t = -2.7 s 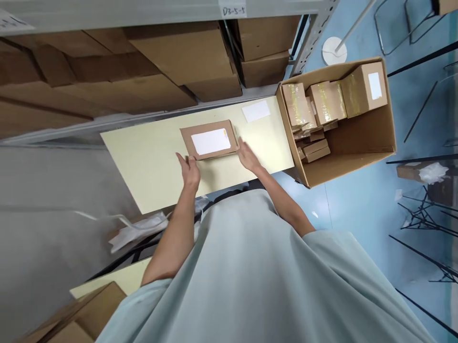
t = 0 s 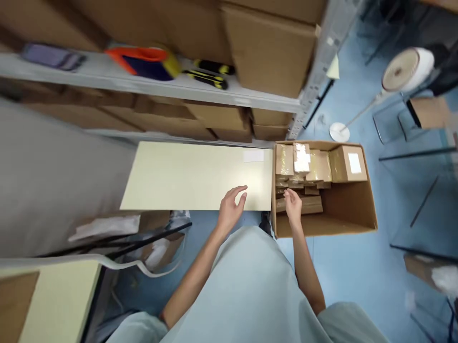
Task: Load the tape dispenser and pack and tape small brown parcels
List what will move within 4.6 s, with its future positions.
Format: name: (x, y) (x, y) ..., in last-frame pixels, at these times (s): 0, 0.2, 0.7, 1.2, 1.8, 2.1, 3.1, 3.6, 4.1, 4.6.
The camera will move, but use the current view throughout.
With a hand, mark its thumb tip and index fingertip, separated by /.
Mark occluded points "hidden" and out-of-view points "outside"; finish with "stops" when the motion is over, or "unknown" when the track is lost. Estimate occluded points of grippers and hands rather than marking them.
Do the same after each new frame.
left hand: (245, 193)/(248, 188) (167, 224)/(174, 213) outside outside outside outside outside outside outside outside
right hand: (279, 190)/(278, 189) (224, 201)/(227, 196) outside outside outside outside outside outside outside outside

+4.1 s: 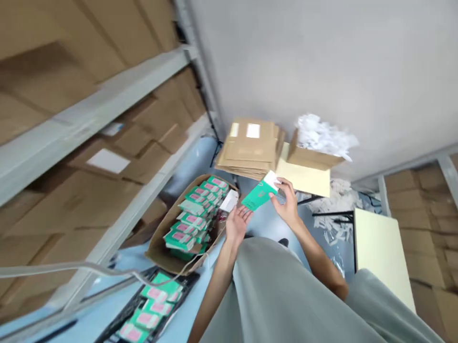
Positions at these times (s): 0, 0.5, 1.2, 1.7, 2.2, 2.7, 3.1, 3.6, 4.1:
green and pink product box: (260, 192) (376, 223) (419, 245) (423, 245) (429, 251) (438, 257) stops
left hand: (237, 204)/(243, 205) (348, 208)/(349, 211) (404, 228)/(398, 225) (413, 229)/(407, 230) (412, 236)/(411, 238) (430, 250)/(415, 246) (432, 249)/(419, 247) (429, 247)/(420, 248) (436, 254)/(425, 246)
right hand: (271, 194)/(273, 186) (393, 243)/(402, 233) (456, 268)/(447, 267) outside/(453, 269) outside outside outside outside outside

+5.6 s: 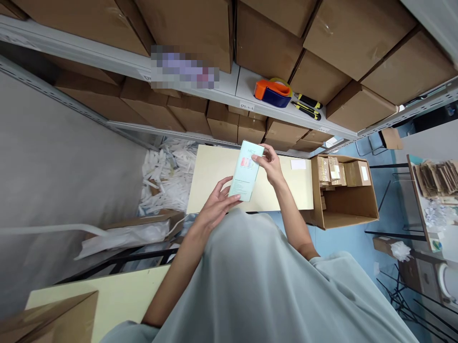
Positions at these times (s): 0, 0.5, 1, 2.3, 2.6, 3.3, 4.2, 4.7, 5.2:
green and pink product box: (246, 171) (247, 174) (246, 171) (248, 175) (246, 176) (231, 183) (236, 165) (209, 168) (208, 161)
left hand: (240, 195)/(234, 178) (231, 193)/(238, 182) (240, 193)/(234, 178) (244, 196)/(236, 181) (234, 195)/(237, 187) (222, 158)/(234, 165) (235, 173)/(229, 159) (205, 182)/(196, 176) (211, 178)/(209, 175)
right hand: (251, 156)/(257, 147) (259, 154)/(257, 146) (261, 151)/(259, 142) (255, 155)/(259, 152) (258, 159)/(256, 148) (229, 211)/(219, 208) (239, 171)/(234, 176) (215, 155)/(224, 158) (207, 155)/(209, 146)

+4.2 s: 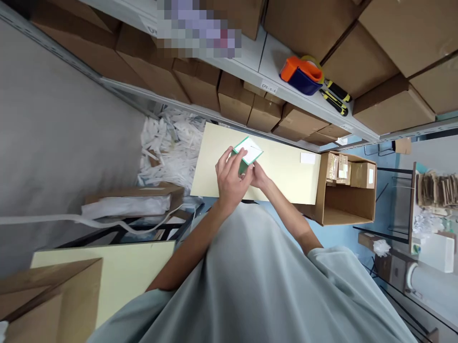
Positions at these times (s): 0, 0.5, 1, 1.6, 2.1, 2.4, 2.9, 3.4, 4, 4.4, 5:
green and pink product box: (248, 154) (216, 151) (215, 143) stops
folding cardboard box with white label: hidden hidden hidden outside outside outside outside hidden (229, 225) (264, 181) (269, 173)
left hand: (250, 165)/(245, 149) (212, 166)/(203, 158) (218, 162)/(215, 158) (137, 284)/(131, 279) outside outside outside outside (206, 274)/(187, 255) (243, 187)/(234, 179) (246, 180)/(245, 168)
right hand: (248, 159)/(243, 164) (225, 138)/(233, 142) (215, 136)/(218, 126) (179, 221)/(178, 215) outside outside outside outside (287, 216)/(285, 203) (294, 190)/(295, 187) (296, 184)/(295, 185)

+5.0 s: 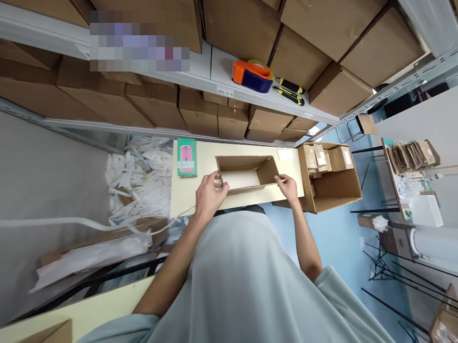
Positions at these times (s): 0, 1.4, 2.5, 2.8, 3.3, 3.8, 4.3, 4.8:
orange and blue tape dispenser with yellow tape: (253, 75) (253, 75) (253, 75) (253, 75) (247, 72) (252, 132) (251, 157) (256, 173)
left hand: (224, 184)/(220, 172) (241, 167)/(239, 162) (238, 168)/(230, 169) (236, 140)/(235, 139) (247, 106)/(251, 104) (251, 152)/(247, 148) (248, 178)/(249, 175) (248, 174)/(249, 165)
right hand: (276, 176)/(276, 178) (265, 168)/(269, 169) (260, 167)/(262, 168) (263, 131)/(263, 128) (251, 83)/(252, 71) (254, 141)/(249, 137) (247, 170)/(242, 170) (260, 190)/(259, 186)

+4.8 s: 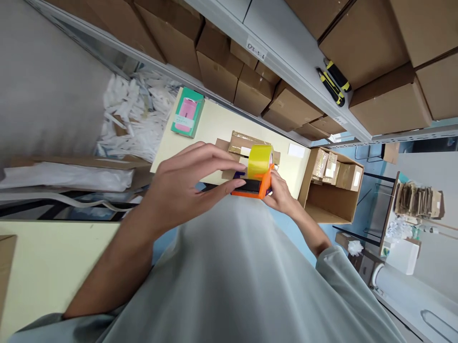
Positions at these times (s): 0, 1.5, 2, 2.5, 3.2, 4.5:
orange and blue tape dispenser with yellow tape: (255, 173) (269, 182) (270, 183) (275, 178) (256, 158) (252, 160)
right hand: (253, 191)/(255, 185) (270, 193)/(269, 187) (271, 192)/(270, 190) (275, 190)/(276, 187) (251, 162)/(269, 165) (243, 166)/(260, 165)

